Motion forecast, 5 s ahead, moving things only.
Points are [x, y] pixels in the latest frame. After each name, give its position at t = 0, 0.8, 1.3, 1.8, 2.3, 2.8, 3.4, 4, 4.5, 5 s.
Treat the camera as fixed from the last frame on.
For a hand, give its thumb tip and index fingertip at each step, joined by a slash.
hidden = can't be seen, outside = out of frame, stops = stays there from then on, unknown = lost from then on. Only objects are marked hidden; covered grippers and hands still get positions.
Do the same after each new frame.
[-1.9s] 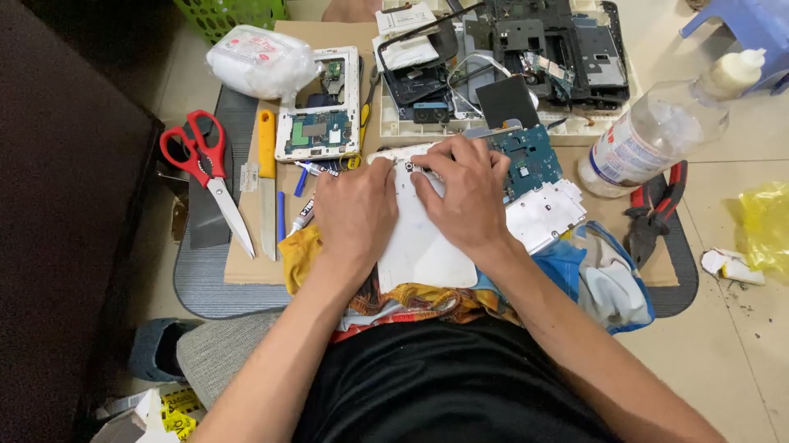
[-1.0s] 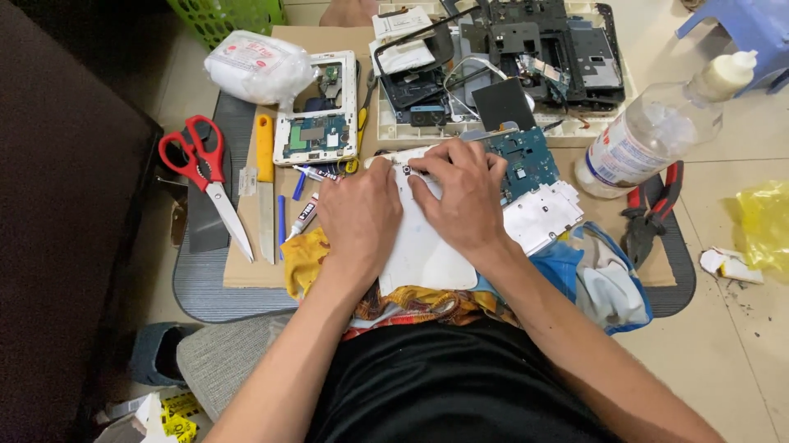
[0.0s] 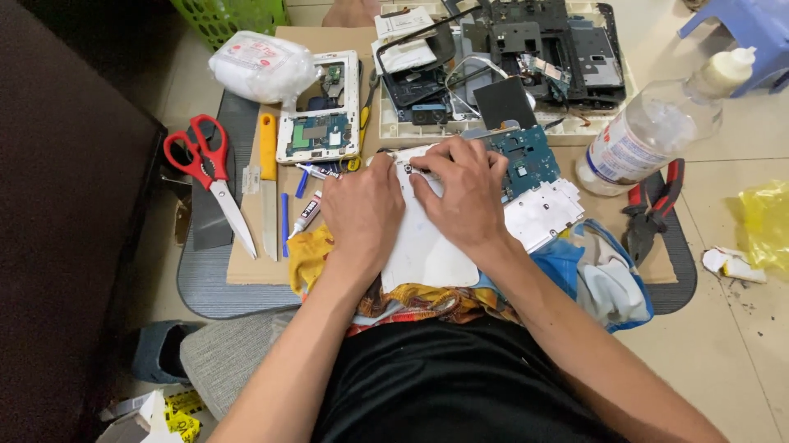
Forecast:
left hand: [388, 170]/[384, 174] [388, 173]/[382, 170] [390, 172]/[393, 168] [400, 178]/[405, 172] [405, 179]/[408, 170] [411, 181]/[407, 173] [409, 180]/[412, 175] [405, 176]/[409, 177] [422, 146]/[414, 156] [420, 150]/[411, 162]
right hand: [413, 176]/[412, 166] [417, 171]/[417, 159] [417, 168]/[418, 153] [417, 166]/[413, 163] [424, 167]/[420, 164] [443, 160]/[435, 160] [427, 171]/[431, 169] [426, 173]/[429, 165] [423, 170]/[431, 168] [424, 171]/[432, 172]

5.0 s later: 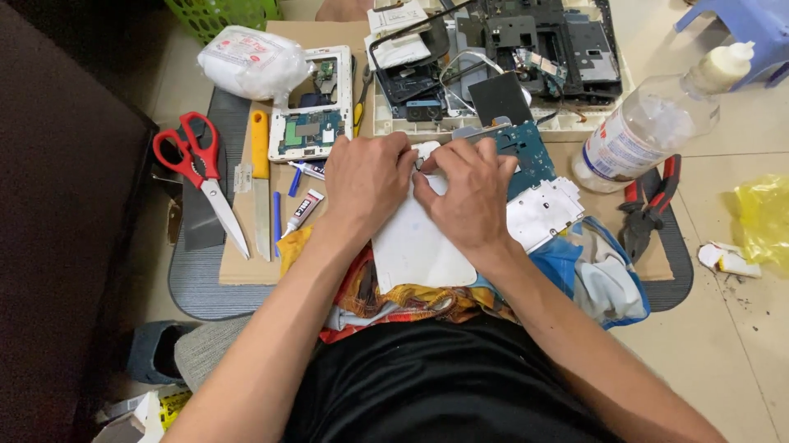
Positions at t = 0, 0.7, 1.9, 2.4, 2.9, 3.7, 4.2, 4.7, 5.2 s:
white tablet back cover: [417, 218] [415, 221] [417, 219] [414, 220] [416, 221] [416, 222] [413, 223] [425, 208] [449, 156]
left hand: [412, 150]/[403, 162] [419, 151]/[414, 156] [422, 154]/[415, 159] [419, 157]/[411, 161] [420, 152]/[411, 158] [396, 158]/[389, 166] [375, 140]/[380, 148] [363, 133]/[367, 137] [372, 134]/[377, 136]
right hand: [416, 171]/[424, 172] [412, 175]/[424, 177] [414, 170]/[426, 173] [410, 172]/[423, 177] [410, 171]/[423, 176] [406, 176]/[412, 167] [403, 189]/[435, 146] [431, 165]/[437, 157] [485, 137]/[477, 117]

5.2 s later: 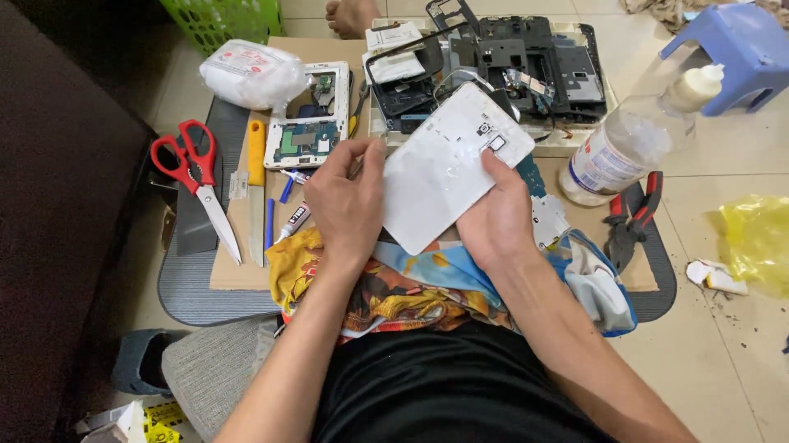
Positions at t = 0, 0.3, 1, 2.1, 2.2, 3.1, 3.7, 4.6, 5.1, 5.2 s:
white tablet back cover: [449, 167] [439, 178] [430, 180] stops
thin metal scraping tool: hidden [413, 172] [411, 190] [414, 184] [410, 181] [432, 191] [439, 192] [436, 179] [423, 163] [432, 170]
left hand: [376, 142]/[381, 145] [424, 163]/[422, 166] [421, 189]/[417, 191] [422, 184]/[415, 187] [418, 178]/[413, 182] [437, 192]/[432, 193] [445, 192]/[437, 198] [443, 176]/[437, 180] [431, 163]/[424, 169] [440, 168]/[434, 173]
right hand: [484, 151]/[476, 131] [511, 145]/[469, 127] [504, 153]/[463, 137] [478, 168]/[473, 143] [478, 169]/[474, 143] [480, 168]/[479, 145] [478, 169]/[477, 146] stops

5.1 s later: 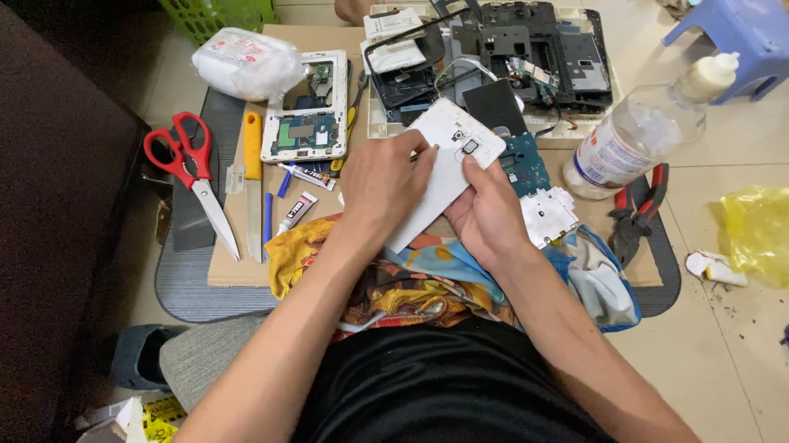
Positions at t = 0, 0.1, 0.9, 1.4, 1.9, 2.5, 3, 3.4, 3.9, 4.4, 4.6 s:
white tablet back cover: [423, 175] [423, 174] [421, 175] [418, 176] [406, 189] stops
thin metal scraping tool: [419, 154] [429, 161] [434, 149] [430, 146] hidden hidden [417, 150] [436, 142] stops
left hand: [427, 153]/[420, 160] [437, 158]/[431, 163] [445, 150]/[439, 157] [442, 144]/[440, 151] [427, 147]/[421, 155] [424, 152]/[421, 159] [431, 148]/[430, 153] stops
right hand: [471, 161]/[466, 136] [472, 159]/[468, 135] [470, 159]/[465, 135] [467, 160]/[463, 135] [448, 163]/[439, 143] [447, 161]/[442, 142] stops

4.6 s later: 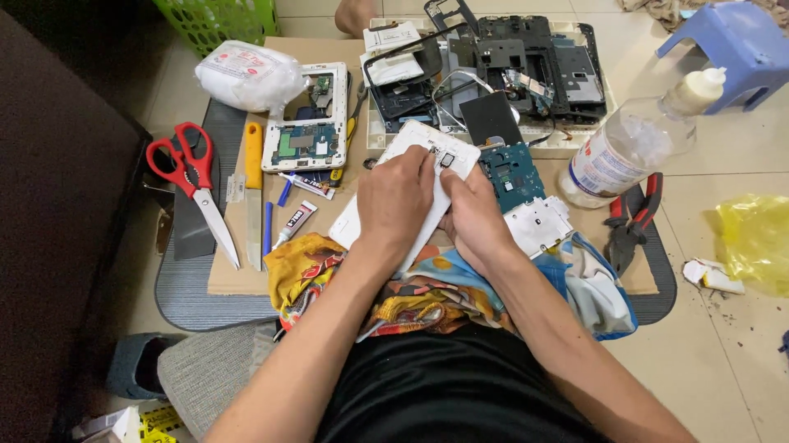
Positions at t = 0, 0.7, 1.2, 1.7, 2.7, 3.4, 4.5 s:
thin metal scraping tool: [430, 153] [426, 160] [434, 151] [431, 154] [422, 159] [413, 154] [408, 161]

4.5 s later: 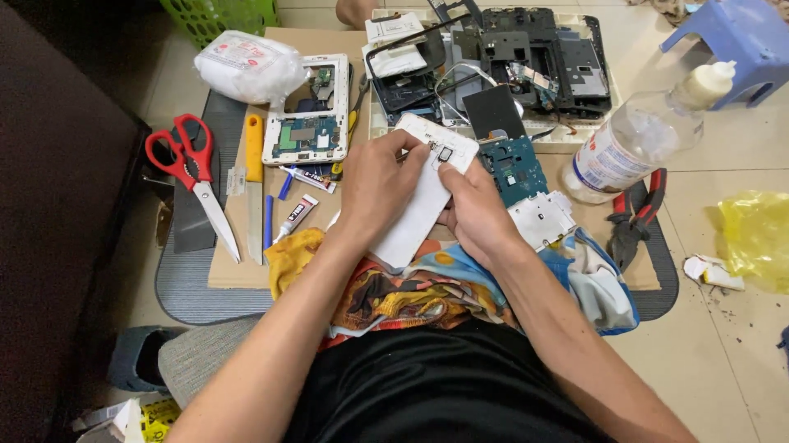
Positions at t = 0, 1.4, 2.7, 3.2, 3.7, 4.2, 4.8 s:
white tablet back cover: [404, 191] [448, 200] stops
thin metal scraping tool: [407, 153] [382, 163] [378, 161] [379, 158] [379, 167] [388, 168] [388, 166]
left hand: [423, 151]/[423, 156] [393, 161]/[390, 161] [390, 167]/[395, 170] [388, 163]/[393, 168] [391, 168]/[396, 168] [386, 173]/[391, 171] [381, 168]/[383, 169]
right hand: [444, 164]/[440, 148] [432, 152]/[431, 128] stops

